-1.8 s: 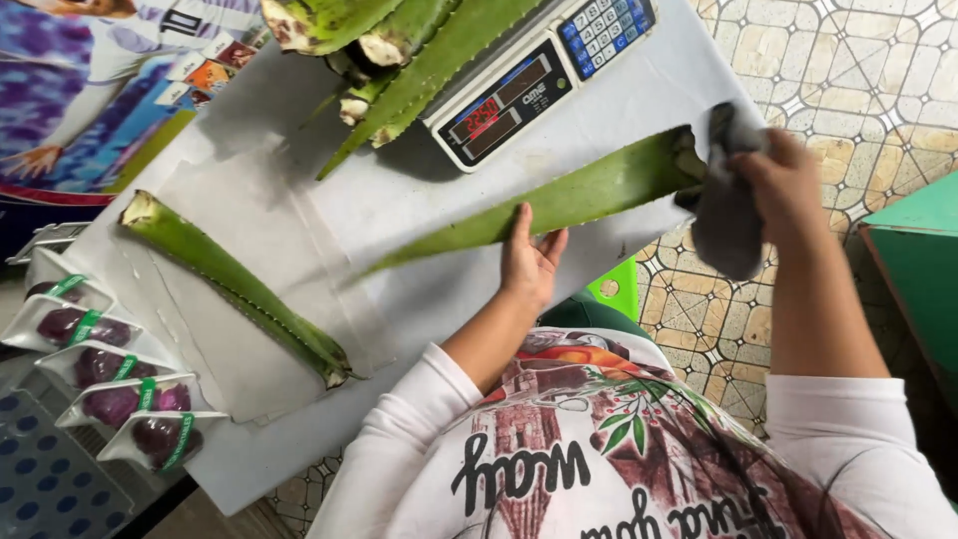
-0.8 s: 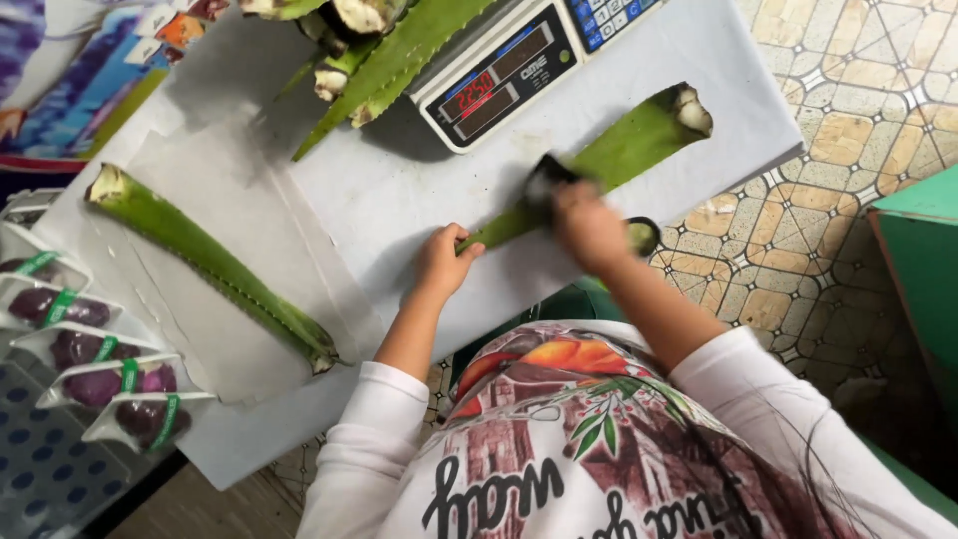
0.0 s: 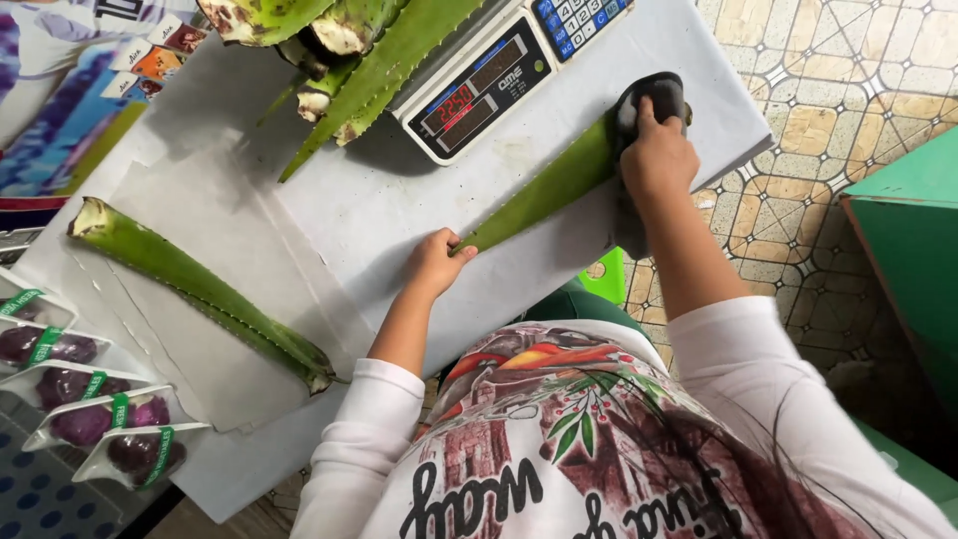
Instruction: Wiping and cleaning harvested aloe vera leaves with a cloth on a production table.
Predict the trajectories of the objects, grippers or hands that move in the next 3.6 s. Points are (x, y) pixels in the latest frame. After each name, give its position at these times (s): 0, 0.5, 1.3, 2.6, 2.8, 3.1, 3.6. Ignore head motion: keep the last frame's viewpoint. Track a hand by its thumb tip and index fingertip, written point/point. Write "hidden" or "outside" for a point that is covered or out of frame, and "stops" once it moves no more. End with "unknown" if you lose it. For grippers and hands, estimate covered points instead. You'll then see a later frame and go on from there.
dark grey cloth: (636, 142) (614, 145) (607, 174) (628, 162) (551, 201) (528, 238) (511, 272)
left hand: (474, 248)/(458, 248) (474, 250)/(460, 245) (471, 248)/(458, 247) (428, 299)/(425, 297) (438, 310)/(432, 306) (441, 308)/(439, 307) (442, 311)/(441, 308)
right hand: (646, 147)/(648, 92) (620, 150)/(606, 121) (607, 177)/(596, 150) (628, 160)/(614, 119) (554, 232)/(525, 200) (524, 259)/(492, 230) (497, 295)/(465, 270)

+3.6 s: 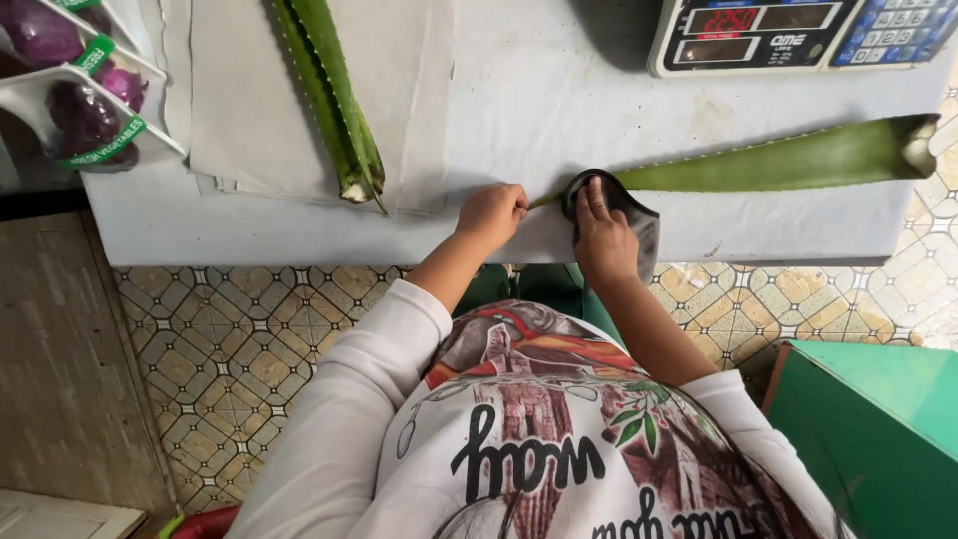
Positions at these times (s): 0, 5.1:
long green aloe vera leaf: (726, 168) (703, 147)
dark grey cloth: (620, 219) (791, 175)
left hand: (520, 210)/(520, 207) (581, 172)/(588, 166)
right hand: (588, 231)/(578, 187) (813, 155)/(834, 98)

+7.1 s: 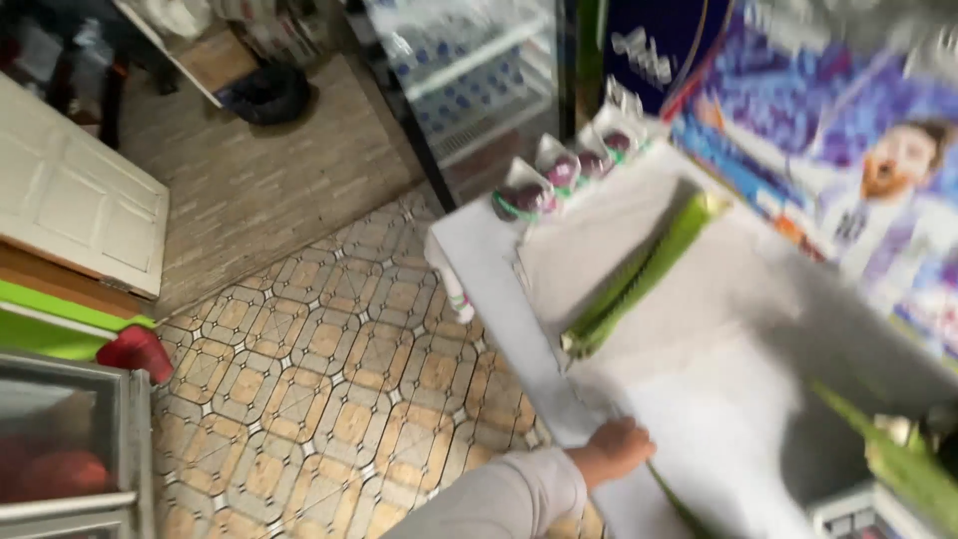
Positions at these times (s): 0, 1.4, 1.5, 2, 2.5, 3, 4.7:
long green aloe vera leaf: (692, 521) outside outside outside outside outside outside
left hand: (642, 452)/(642, 454) (688, 530)/(721, 531) outside (704, 535)/outside (701, 537)/outside outside outside
right hand: (711, 534)/(713, 501) outside outside outside outside outside outside

